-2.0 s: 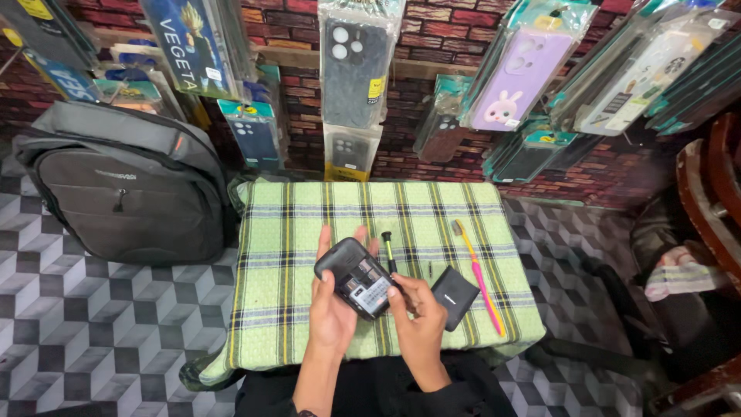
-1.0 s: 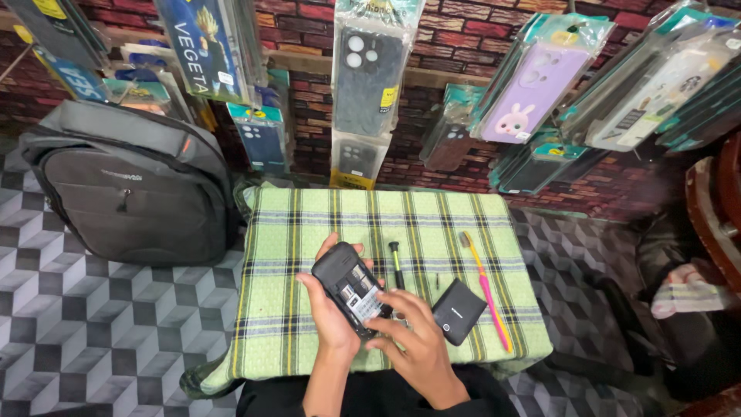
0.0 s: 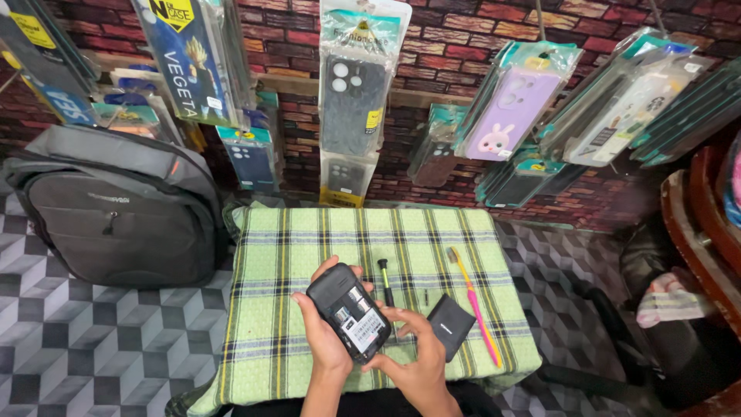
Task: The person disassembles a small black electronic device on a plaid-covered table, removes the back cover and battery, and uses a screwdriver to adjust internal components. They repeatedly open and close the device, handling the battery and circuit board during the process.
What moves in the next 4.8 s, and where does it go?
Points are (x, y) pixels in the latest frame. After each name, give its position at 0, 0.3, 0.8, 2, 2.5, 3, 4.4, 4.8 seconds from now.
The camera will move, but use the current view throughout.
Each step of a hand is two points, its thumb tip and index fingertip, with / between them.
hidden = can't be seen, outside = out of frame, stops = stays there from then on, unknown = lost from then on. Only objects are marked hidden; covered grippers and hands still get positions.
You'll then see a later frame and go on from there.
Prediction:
black phone body with blue circuit board: (348, 314) (349, 318) (349, 319) (340, 318) (348, 316) (404, 275) (371, 306) (330, 295)
black phone rear housing with white label: (350, 313) (350, 317) (351, 318) (342, 317) (349, 315) (404, 275) (371, 306) (330, 294)
left hand: (292, 294)/(336, 258) (292, 294)/(338, 259) (291, 295)/(339, 259) (280, 300)/(327, 261) (290, 293)/(341, 259) (399, 318)/(398, 296) (355, 286)/(368, 277) (305, 278)/(316, 269)
right hand: (363, 362)/(400, 311) (365, 366)/(392, 332) (369, 365)/(398, 329) (359, 369)/(380, 322) (385, 337)/(395, 324) (414, 312)/(432, 298) (391, 312)/(390, 295) (457, 299)/(461, 289)

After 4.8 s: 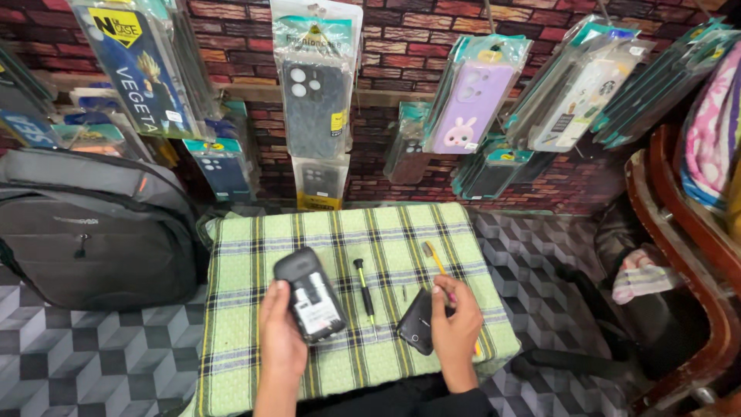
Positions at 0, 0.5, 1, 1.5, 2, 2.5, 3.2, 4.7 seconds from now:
black phone body with blue circuit board: (309, 297) (260, 293) (316, 308) (328, 312) (336, 317) (364, 344) (334, 318) (353, 318)
black phone rear housing with white label: (309, 295) (260, 292) (318, 307) (331, 308) (338, 315) (367, 344) (336, 318) (359, 316)
black battery cover: (421, 322) (416, 322) (346, 351) (349, 342) (438, 292) stops
left hand: (282, 282)/(294, 272) (219, 288)/(252, 256) (279, 290)/(325, 272) (305, 293)/(340, 283) (307, 293)/(329, 261) (350, 310)/(381, 322) (298, 299)/(346, 288) (332, 304)/(353, 275)
right hand: (436, 288)/(439, 278) (398, 339)/(427, 287) (341, 383)/(350, 329) (343, 380)/(352, 346) (413, 307)/(417, 290) (366, 329)/(381, 288) (335, 378)/(335, 349) (351, 351)/(360, 344)

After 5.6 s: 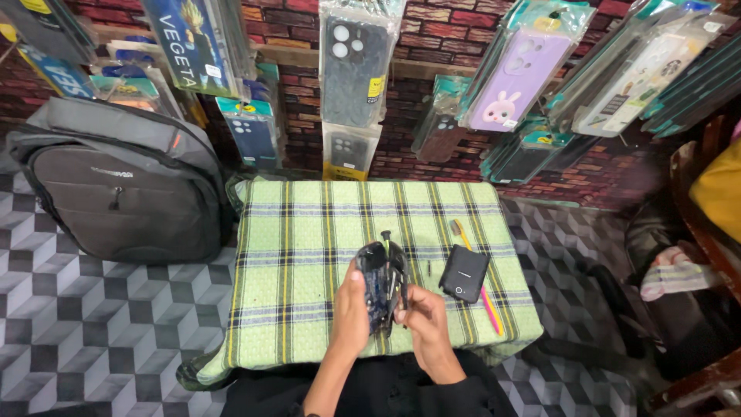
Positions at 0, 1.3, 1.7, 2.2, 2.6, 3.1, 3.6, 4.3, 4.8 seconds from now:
black phone body with blue circuit board: (372, 290) (375, 301) (380, 304) (386, 307) (385, 305) (394, 306) (399, 313) (402, 309) (359, 284)
black phone rear housing with white label: (397, 285) (425, 273) (425, 262) stops
left hand: (352, 267)/(376, 247) (381, 286)/(389, 275) (387, 290)/(393, 279) (393, 294)/(397, 285) (394, 292)/(397, 285) (404, 295)/(407, 286) (408, 298)/(411, 291) (411, 293)/(414, 287) (356, 263)/(369, 251)
right hand: (392, 316)/(401, 314) (427, 274)/(424, 270) (423, 282)/(411, 272) (419, 284)/(418, 278) (425, 283)/(418, 275) (429, 283)/(429, 278) (431, 281)/(429, 277) (440, 277)/(432, 274) (478, 272)/(495, 264)

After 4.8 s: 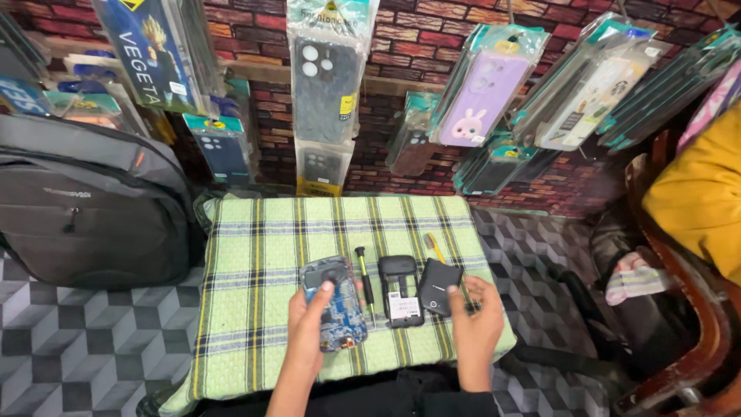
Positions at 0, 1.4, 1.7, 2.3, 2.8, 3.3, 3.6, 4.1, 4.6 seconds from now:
black phone body with blue circuit board: (333, 303) (342, 304) (348, 305) (347, 301) (370, 314) (376, 316) (379, 315) (345, 299) (366, 275)
black phone rear housing with white label: (401, 291) (384, 283) (351, 301) (352, 296) (373, 308) (377, 314) (379, 314) (344, 298) (365, 274)
left hand: (330, 282)/(344, 269) (321, 280)/(345, 266) (316, 284)/(350, 268) (319, 282)/(349, 261) (381, 315)/(374, 292) (377, 326)/(377, 303) (384, 320)/(380, 303) (324, 282)/(331, 269) (368, 300)/(360, 273)
right hand: (451, 287)/(468, 279) (379, 312)/(414, 277) (342, 336)/(361, 298) (340, 338)/(351, 304) (399, 308)/(399, 283) (391, 319)/(391, 296) (392, 317)/(392, 300) (377, 307)/(369, 281) (381, 299)/(380, 282)

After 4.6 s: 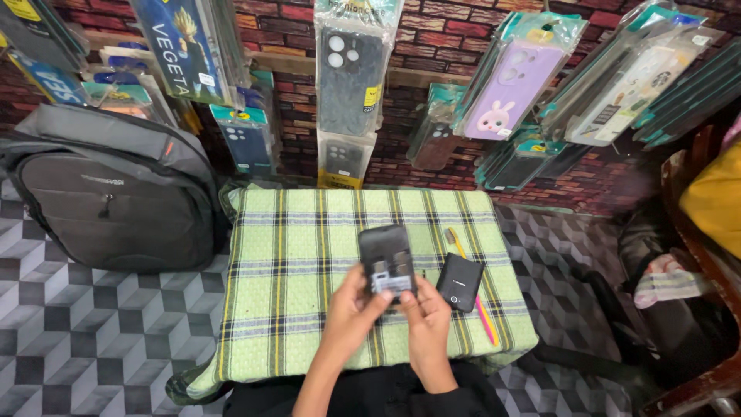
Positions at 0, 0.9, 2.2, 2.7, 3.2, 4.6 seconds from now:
black phone body with blue circuit board: (388, 268) (423, 266) (311, 271) (271, 276) (251, 283) (351, 290)
black phone rear housing with white label: (388, 266) (423, 265) (311, 270) (271, 275) (252, 282) (351, 287)
black and green screwdriver: (381, 255) (381, 255) (381, 255) (385, 273) (346, 286) (418, 271)
left hand: (390, 292)/(382, 265) (416, 295)/(409, 268) (293, 261)/(309, 239) (242, 272)/(259, 243) (221, 284)/(235, 254) (373, 295)/(375, 287)
right hand: (403, 292)/(401, 275) (435, 290)/(438, 274) (441, 287)/(442, 279) (377, 291)/(390, 256) (352, 292)/(390, 255) (426, 276)/(480, 254)

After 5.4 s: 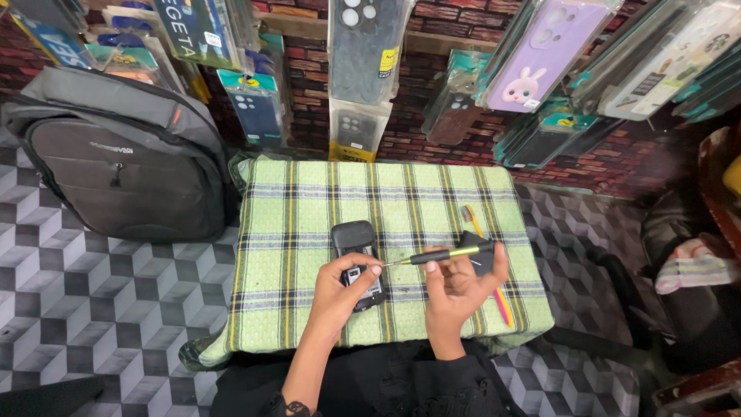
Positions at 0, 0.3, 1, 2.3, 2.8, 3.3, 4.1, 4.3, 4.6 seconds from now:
black phone body with blue circuit board: (359, 266) (359, 266) (366, 262) (373, 265) (377, 267) (383, 270) stops
black phone rear housing with white label: (359, 264) (359, 264) (367, 261) (373, 264) (377, 266) (384, 269) stops
black and green screwdriver: (440, 255) (437, 271) (435, 303) (406, 311) (404, 312) (403, 313) (405, 297) (404, 304) (402, 310)
left hand: (379, 270)/(383, 269) (380, 272)/(383, 271) (360, 247)/(345, 211) (329, 252)/(346, 213) (338, 254)/(350, 214) (343, 257)/(362, 220) (343, 249)/(366, 225) stops
right hand: (432, 263)/(498, 243) (417, 276)/(491, 271) (415, 310)/(482, 297) (390, 316)/(441, 319) (389, 318)/(428, 313) (385, 317)/(429, 306) (402, 315)/(431, 297) (386, 319)/(433, 297) (392, 318)/(428, 302)

